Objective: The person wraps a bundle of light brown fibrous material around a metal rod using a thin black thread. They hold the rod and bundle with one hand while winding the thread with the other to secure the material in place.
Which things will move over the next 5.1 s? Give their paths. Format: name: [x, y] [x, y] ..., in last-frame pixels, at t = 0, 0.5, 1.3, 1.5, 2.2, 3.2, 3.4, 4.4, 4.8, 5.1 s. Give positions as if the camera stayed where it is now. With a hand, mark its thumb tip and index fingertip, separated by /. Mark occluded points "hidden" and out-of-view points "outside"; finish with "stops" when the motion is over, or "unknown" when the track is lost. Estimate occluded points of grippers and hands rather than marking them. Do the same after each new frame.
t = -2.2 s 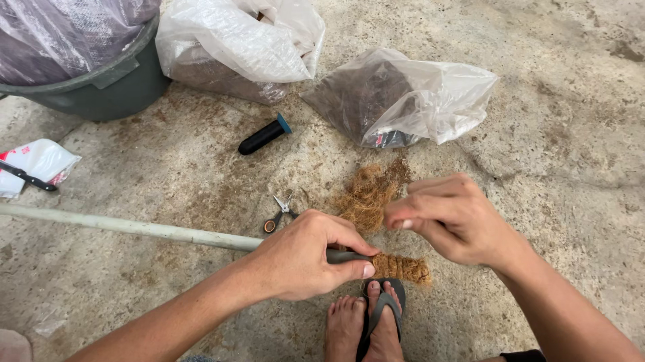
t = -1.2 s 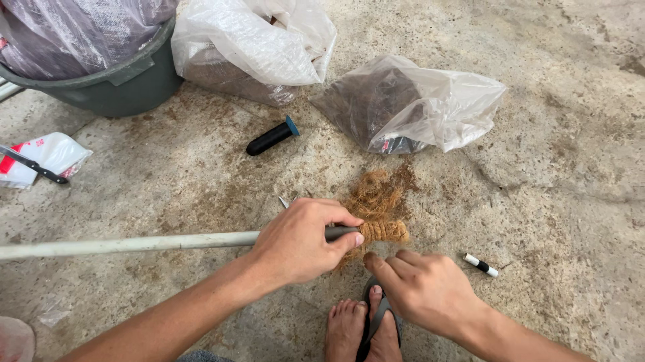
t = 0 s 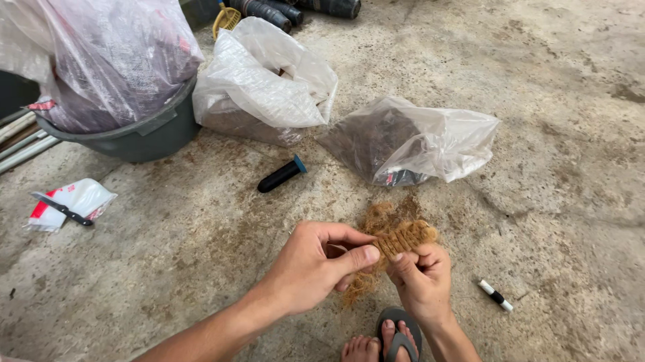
grey metal rod with fibre-wrapped tip: [338, 263] [342, 272] [232, 299] [235, 294] [225, 312] [325, 277] [307, 275] [296, 277] [306, 282] [309, 284]
loose clump of brown fibre: [379, 217] [379, 217] [379, 217] [379, 217] [379, 217] [379, 217] [379, 217] [363, 236] [355, 248] [351, 242]
thin black thread: [391, 257] [384, 256] [382, 298] [381, 292] [386, 271] [368, 255] [450, 274] stops
left hand: [373, 255]/[375, 252] [368, 248]/[367, 256] [371, 292]/[363, 289] [371, 296]/[362, 292] [371, 280]/[368, 281] [352, 249]/[364, 246] [338, 243]/[348, 240] [321, 237]/[327, 234] [330, 232]/[335, 226] [332, 233]/[338, 225]
right hand: [399, 254]/[398, 265] [388, 256]/[391, 257] [406, 305]/[387, 293] [417, 305]/[392, 288] [386, 266]/[381, 259] [369, 254]/[369, 254] [362, 248]/[363, 248] [369, 241]/[367, 236] [370, 258]/[379, 259] [352, 259]/[364, 262]

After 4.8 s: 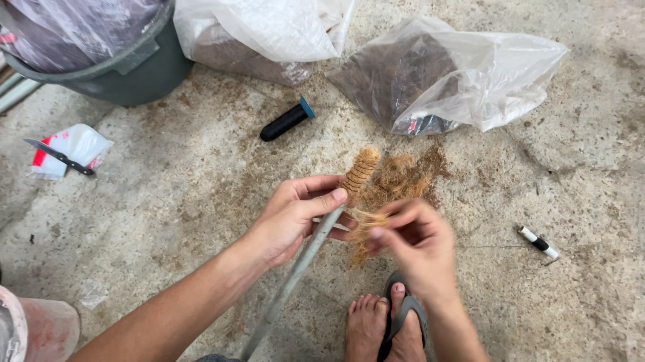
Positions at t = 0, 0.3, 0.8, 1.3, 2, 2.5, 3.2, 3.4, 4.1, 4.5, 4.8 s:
grey metal rod with fibre-wrapped tip: [312, 246] [315, 250] [320, 254] [317, 255] [271, 304] [260, 317] [250, 317] [246, 319] [300, 267] [305, 273] [291, 249]
loose clump of brown fibre: [369, 220] [363, 218] [357, 207] [392, 199] [374, 213] [372, 213] [370, 212] [375, 211] [374, 226] [370, 227] [416, 192]
left hand: [340, 192]/[347, 181] [342, 194]/[350, 181] [350, 202]/[358, 187] [354, 202]/[357, 180] [359, 210]/[355, 184] [360, 212]/[356, 186] [355, 208]/[350, 181] [351, 208]/[349, 182] [349, 205]/[351, 184] [356, 210]/[360, 189] [335, 187]/[340, 166]
right hand: [387, 220]/[398, 222] [366, 222]/[379, 226] [363, 220]/[372, 208] [401, 211]/[406, 197] [377, 216]/[389, 205] [365, 216]/[384, 192] [371, 218]/[374, 197] [385, 217]/[383, 203] [388, 234]/[390, 226] [379, 225]/[386, 216] [449, 187]/[452, 183]

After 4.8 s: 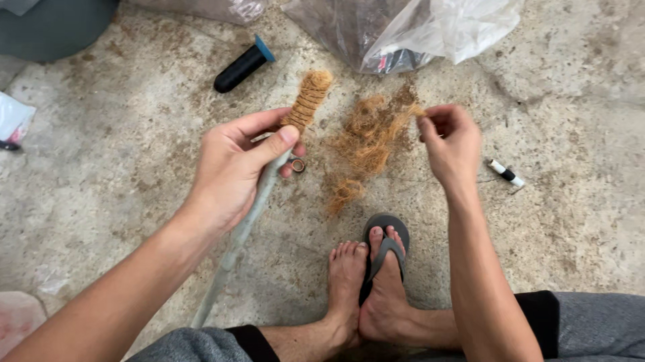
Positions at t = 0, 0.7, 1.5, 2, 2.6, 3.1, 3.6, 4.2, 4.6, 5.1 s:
grey metal rod with fibre-wrapped tip: [254, 211] [244, 195] [271, 206] [289, 211] [279, 212] [280, 203] [286, 219] [285, 226] [287, 232] [287, 234]
loose clump of brown fibre: [388, 131] [371, 134] [369, 136] [346, 145] [453, 99] [430, 144] [320, 162] [317, 167] [315, 171] [311, 174]
left hand: [293, 134]/[297, 109] [271, 126]/[272, 98] [304, 152]/[307, 128] [330, 150]/[340, 137] [314, 152]/[312, 137] [298, 134]/[299, 117] [312, 137]/[312, 117] [313, 144]/[315, 125] [308, 144]/[316, 140] [314, 154]/[311, 137]
right hand: [422, 121]/[425, 116] [403, 146]/[405, 155] [385, 137]/[385, 134] [356, 135]/[348, 123] [453, 102]/[463, 98] [425, 143]/[425, 124] [330, 161]/[339, 157] [332, 162]/[337, 148] stops

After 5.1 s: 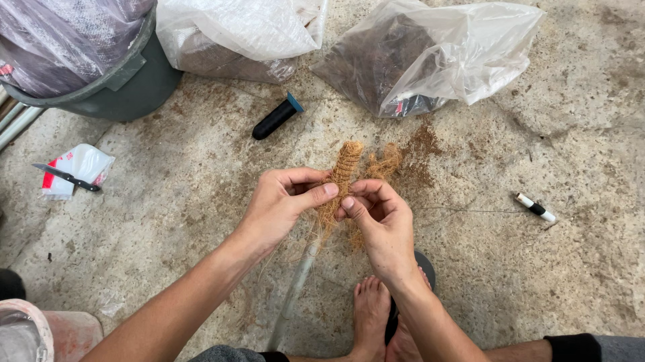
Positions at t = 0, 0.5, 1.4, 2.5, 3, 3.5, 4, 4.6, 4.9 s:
grey metal rod with fibre-wrapped tip: [307, 261] [309, 263] [317, 261] [322, 258] [340, 249] [355, 241] [318, 276] [304, 280] [317, 266]
loose clump of brown fibre: [331, 208] [335, 212] [349, 205] [356, 214] [357, 223] [358, 232] [359, 242] stops
thin black thread: [469, 210] [469, 210] [469, 210] hidden hidden hidden [410, 199] [355, 211] [352, 215]
left hand: [333, 191]/[332, 177] [337, 193]/[336, 178] [325, 184]/[323, 172] [355, 201]/[345, 185] [354, 177]/[358, 166] [369, 214]/[365, 196] [364, 218]/[361, 197] [357, 210]/[357, 187] [353, 204]/[357, 185]
right hand: [348, 201]/[352, 189] [351, 199]/[357, 192] [363, 190]/[359, 184] [371, 196]/[370, 188] unknown

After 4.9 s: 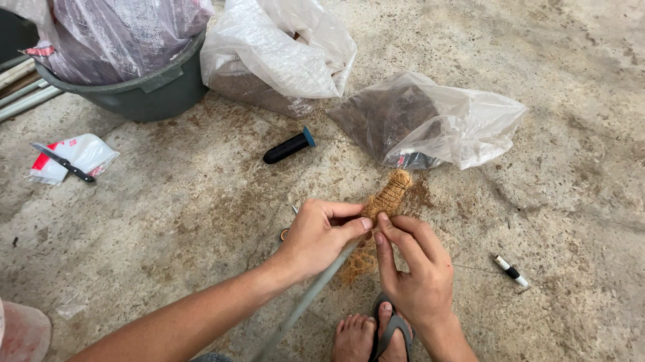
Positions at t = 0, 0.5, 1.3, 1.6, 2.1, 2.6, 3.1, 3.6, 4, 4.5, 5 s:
grey metal rod with fibre-wrapped tip: [324, 277] [329, 269] [340, 275] [331, 270] [319, 261] [316, 263] [321, 268] [325, 265] [325, 254] [323, 256] [329, 272]
loose clump of brown fibre: [359, 261] [359, 261] [359, 261] [359, 261] [359, 261] [385, 211] [381, 219] [396, 213] [443, 191] [415, 217] [403, 220]
thin black thread: [379, 226] [374, 227] [392, 229] hidden hidden hidden [491, 262] stops
left hand: [368, 225]/[371, 210] [365, 214]/[377, 216] [370, 228]/[379, 237] [358, 221]/[374, 228] [346, 210]/[359, 225] [344, 214]/[357, 224] [352, 217]/[364, 225] [353, 215]/[365, 223] [346, 207]/[361, 212] [350, 202]/[360, 208] [364, 206]/[371, 200]
right hand: [378, 233]/[383, 221] [372, 236]/[375, 220] [386, 231]/[376, 216] [376, 224]/[368, 217] [413, 214]/[408, 198] [399, 206]/[394, 196] [375, 226]/[375, 224] [356, 231]/[358, 237] [424, 196]/[428, 189] [409, 226]/[415, 222] [373, 227]/[383, 220]

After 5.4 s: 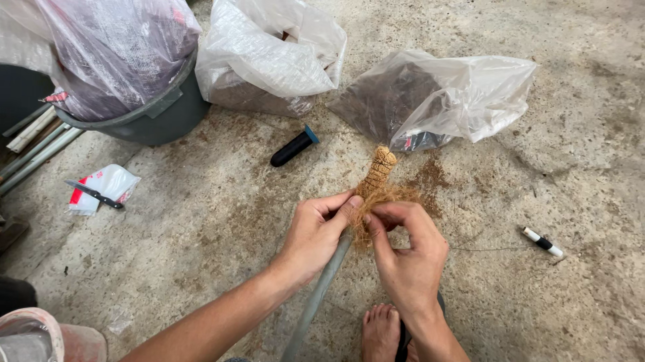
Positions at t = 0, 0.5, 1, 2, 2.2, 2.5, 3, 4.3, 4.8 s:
grey metal rod with fibre-wrapped tip: [331, 269] [334, 271] [327, 274] [317, 287] [310, 294] [307, 295] [302, 301] [256, 336] [307, 297]
loose clump of brown fibre: [373, 208] [372, 214] [366, 217] [354, 215] [361, 212] [361, 211] [368, 205] [331, 213] [343, 214]
thin black thread: [486, 249] [486, 249] [486, 249] [486, 249] [393, 196] [389, 201] [376, 211] [363, 209] [378, 211]
left hand: [356, 205]/[362, 195] [358, 205]/[371, 216] [356, 203]/[358, 208] [350, 200]/[356, 202] [359, 200]/[366, 200] [359, 201]/[364, 202] [366, 206]/[364, 206] stops
right hand: [369, 217]/[378, 210] [371, 211]/[390, 202] [369, 219]/[374, 207] [378, 211]/[378, 197] [393, 197]/[395, 175] [397, 209]/[397, 195] [376, 220]/[383, 212] [376, 219]/[377, 209] [382, 217]/[386, 209]

